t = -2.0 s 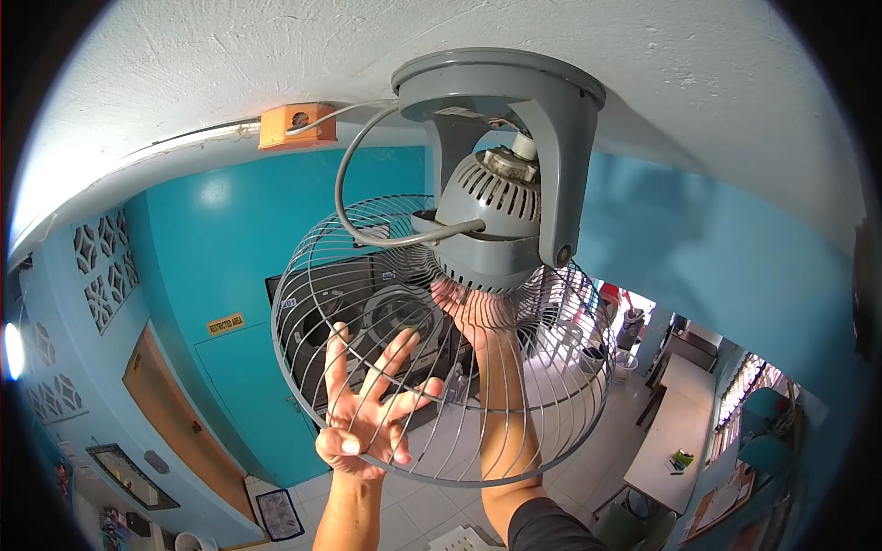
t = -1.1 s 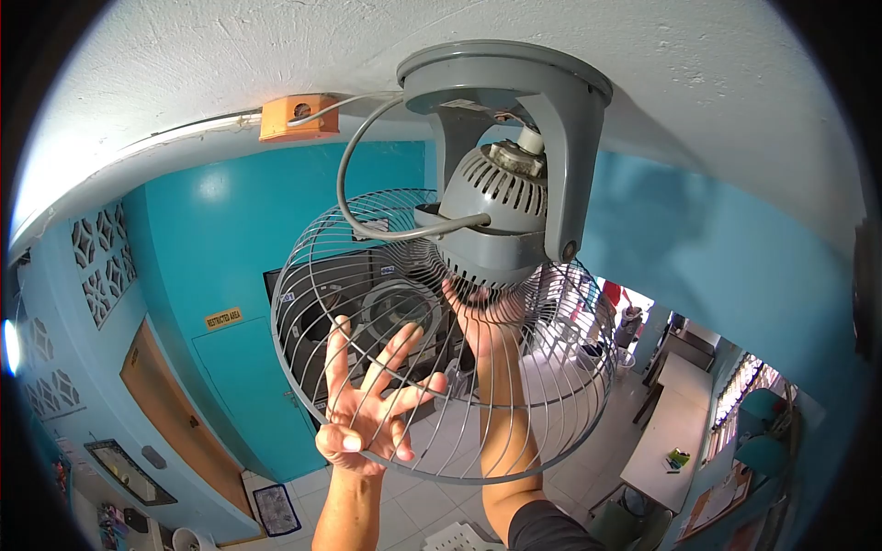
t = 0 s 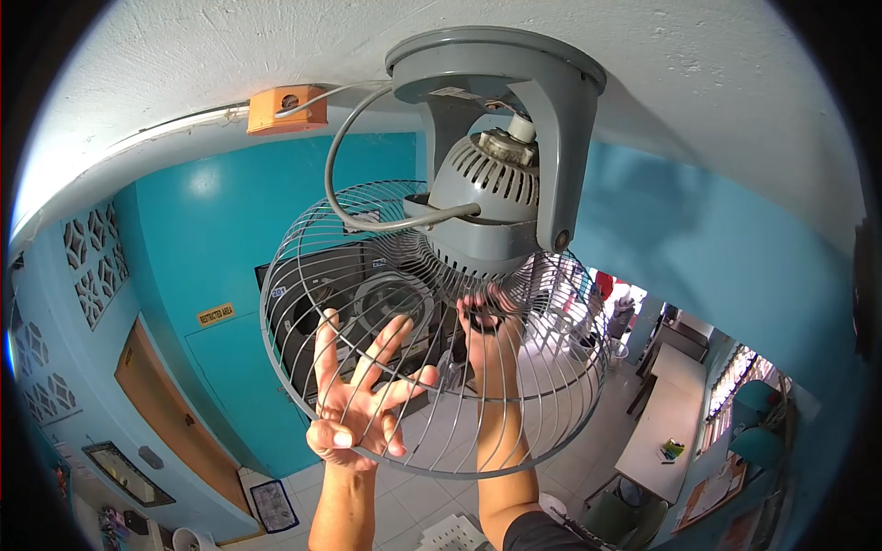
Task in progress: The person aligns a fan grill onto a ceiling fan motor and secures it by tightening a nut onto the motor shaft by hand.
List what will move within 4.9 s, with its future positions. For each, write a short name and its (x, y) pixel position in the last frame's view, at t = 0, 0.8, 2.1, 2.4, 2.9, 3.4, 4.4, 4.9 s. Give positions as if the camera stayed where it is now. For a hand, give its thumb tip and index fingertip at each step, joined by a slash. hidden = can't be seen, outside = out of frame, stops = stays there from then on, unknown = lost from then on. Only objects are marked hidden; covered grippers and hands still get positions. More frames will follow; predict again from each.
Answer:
gray wire fan grill: (433, 329) (425, 336) (447, 348) (434, 331) (438, 323) (437, 326) (396, 327) (422, 326)
black plastic lock nut: (484, 318) (586, 389) (601, 407) (595, 387) (606, 384) (608, 390) (535, 368) (495, 356)
right hand: (502, 291)/(492, 290) (615, 375)/(604, 351) (616, 387)/(611, 363) (612, 366)/(605, 342) (621, 362)/(615, 334) (627, 365)/(619, 337) outside/(452, 547) (492, 358)/(493, 347)

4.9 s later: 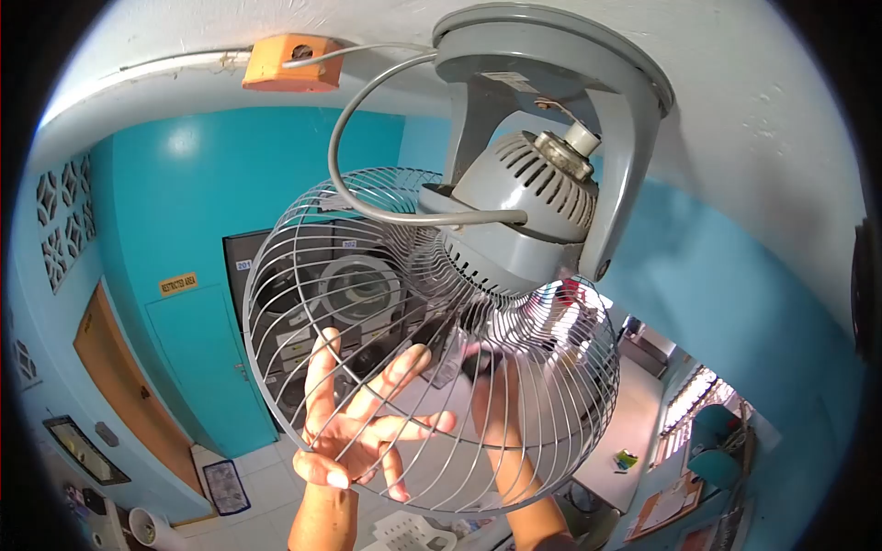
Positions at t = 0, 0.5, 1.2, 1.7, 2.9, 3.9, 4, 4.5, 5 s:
gray wire fan grill: (430, 342) (451, 348) (461, 352) (457, 354) (444, 350) (332, 310) (375, 286) (464, 245) (400, 267)
black plastic lock nut: (481, 365) (470, 299) (463, 301) hidden hidden (450, 268) (438, 271) (427, 282) (470, 290)
left hand: (341, 477)/(326, 326) (330, 477)/(314, 311) (330, 475)/(315, 305) (329, 477)/(317, 305) (323, 470)/(316, 304) (343, 464)/(362, 329) (393, 364)/(401, 285) (440, 286)/(462, 254) (413, 394)/(438, 306)
right hand: (479, 368)/(478, 355) (447, 317)/(450, 304) (437, 313)/(477, 301) (435, 296)/(458, 277) (428, 283)/(433, 265) (452, 285)/(442, 260) (448, 289)/(435, 263) (445, 302)/(422, 272) (486, 303)/(474, 280)

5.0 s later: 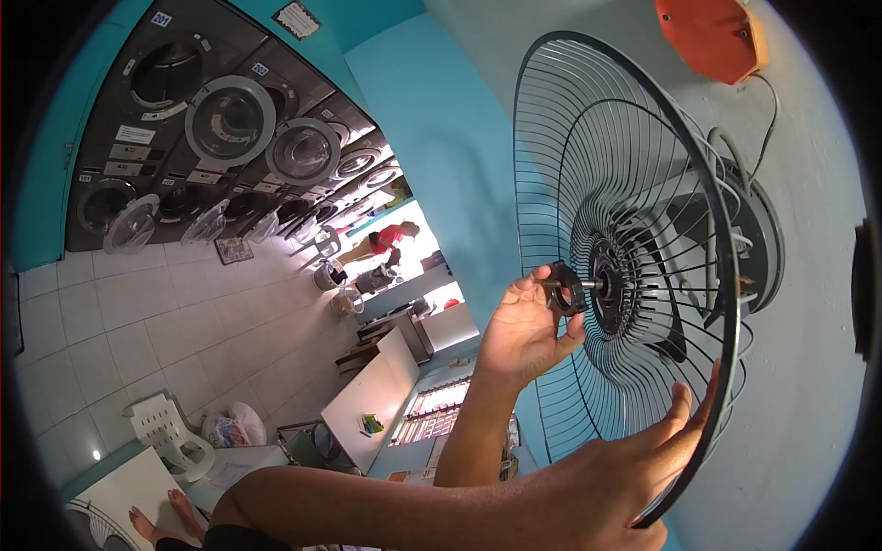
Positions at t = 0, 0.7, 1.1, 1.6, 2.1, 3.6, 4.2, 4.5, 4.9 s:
gray wire fan grill: (631, 271) (638, 259) (597, 282) (482, 298) (461, 288) (436, 317) (389, 318) (375, 318) (416, 327)
black plastic lock nut: (564, 289) (564, 291) (508, 308) hidden hidden (491, 438) (437, 435) (424, 437) (450, 440)
left hand: (614, 413)/(629, 328) (611, 371)/(634, 261) (543, 497)/(605, 320) (505, 492)/(539, 276) (475, 506)/(544, 271) (414, 550)/(433, 350) (261, 488)/(252, 356) (248, 478)/(244, 359) (313, 521)/(322, 374)
right hand: (583, 317)/(575, 284) (582, 318)/(574, 268) (518, 322)/(521, 290) (501, 340)/(508, 324) (496, 372)/(494, 363) (508, 416)/(501, 388) (452, 420)/(456, 388) (438, 421)/(443, 392) (465, 425)/(469, 394)

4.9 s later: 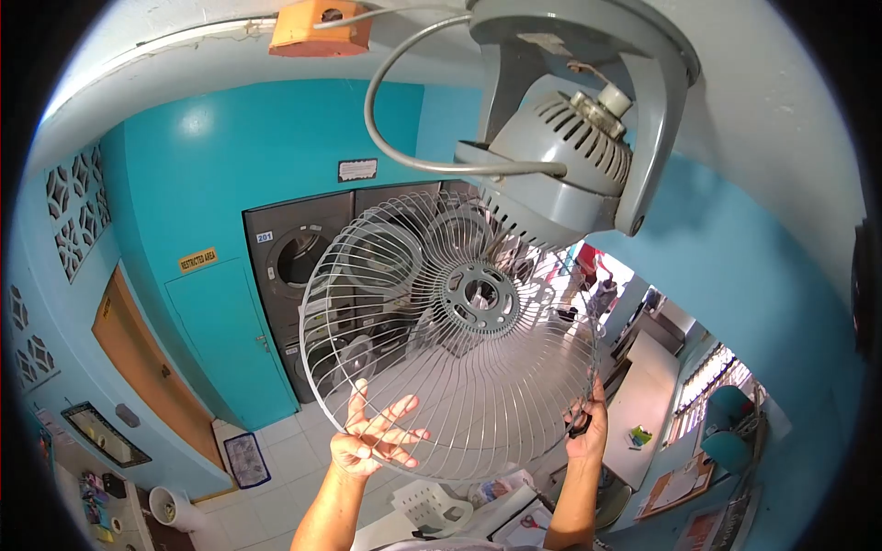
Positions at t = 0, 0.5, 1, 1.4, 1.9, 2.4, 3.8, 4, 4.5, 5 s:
gray wire fan grill: (449, 336) (455, 329) (454, 327) (456, 329) (439, 335) (456, 353) (447, 317) (447, 311) (467, 282) (463, 288)
black plastic lock nut: (579, 423) (597, 407) (611, 392) (588, 406) (536, 449) (595, 436) (605, 418) (606, 413) (626, 379) (624, 382)
left hand: (360, 456)/(358, 376) (377, 453)/(375, 338) (416, 469)/(400, 336) (481, 471)/(439, 369) (485, 468)/(442, 379) (291, 312)/(342, 283) (349, 391)/(328, 294) (370, 419)/(336, 309) (415, 440)/(340, 339) (403, 430)/(345, 327)
right hand: (586, 404)/(593, 372) (610, 387)/(609, 359) (628, 373)/(616, 348) (643, 388)/(607, 359) (559, 435)/(573, 390) (622, 423)/(625, 385) (629, 392)/(616, 363) (630, 378)/(616, 353) (626, 350)/(622, 334) (639, 351)/(627, 328)

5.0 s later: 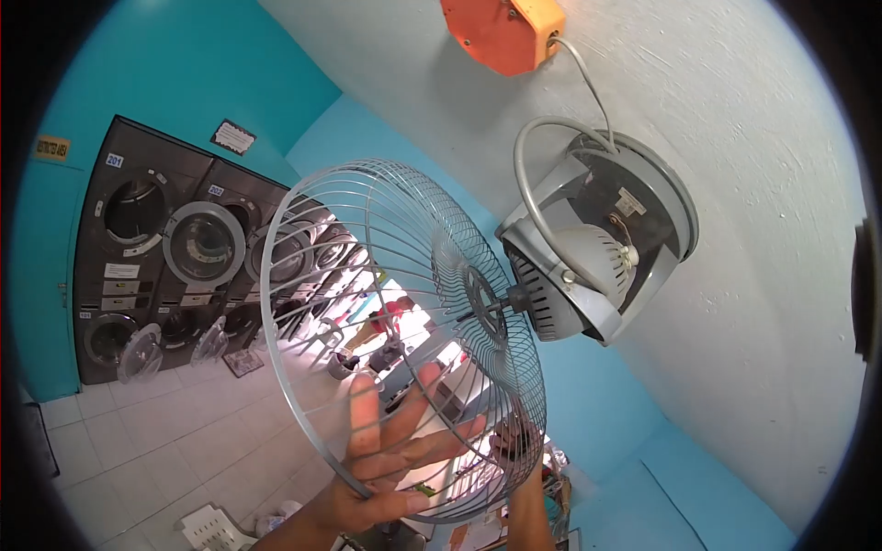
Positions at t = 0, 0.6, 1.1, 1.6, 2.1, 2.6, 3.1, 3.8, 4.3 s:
gray wire fan grill: (407, 337) (415, 351) (427, 357) (447, 356) (456, 357) (464, 357) (466, 351) (488, 366) (526, 375)
black plastic lock nut: (511, 441) (516, 450) (514, 452) (523, 450) (510, 451) (504, 448) (493, 442) (501, 440) (486, 432)
left hand: (426, 501)/(350, 370) (446, 516)/(339, 365) (453, 511)/(353, 350) (541, 495)/(423, 333) (565, 502)/(463, 327) (590, 491)/(508, 327) (590, 485)/(527, 320) (594, 487)/(536, 322) (577, 459)/(585, 308)
right hand: (527, 416)/(514, 398) (535, 424)/(521, 401) (535, 430)/(520, 406) (545, 425)/(523, 403) (534, 428)/(515, 406) (527, 426)/(510, 404) (518, 423)/(501, 399) (523, 421)/(512, 400) (509, 414)/(496, 385)

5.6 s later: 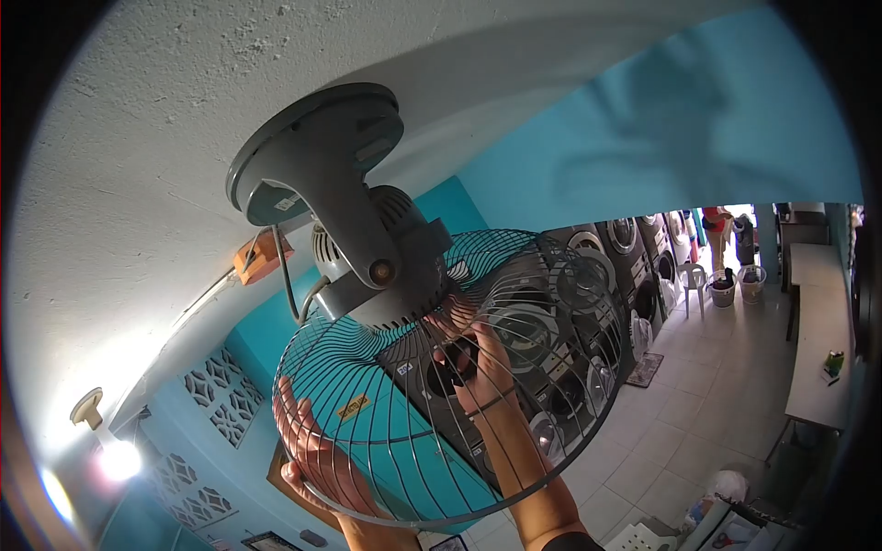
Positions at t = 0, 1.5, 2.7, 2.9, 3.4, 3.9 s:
gray wire fan grill: (452, 379) (344, 405) (302, 414) (301, 413) (320, 409) (307, 410)
black plastic lock nut: (453, 366) (471, 372) (506, 359) (500, 359) (494, 373) (500, 363)
left hand: (292, 468)/(283, 404) (305, 481)/(297, 408) (311, 490)/(305, 410) (314, 495)/(306, 411) (334, 504)/(319, 425) (317, 503)/(308, 420)
right hand: (480, 317)/(463, 316) (510, 315)/(461, 314) (532, 316)/(482, 317) (531, 323)/(479, 328) (528, 325)/(468, 339) (513, 319)/(475, 308)

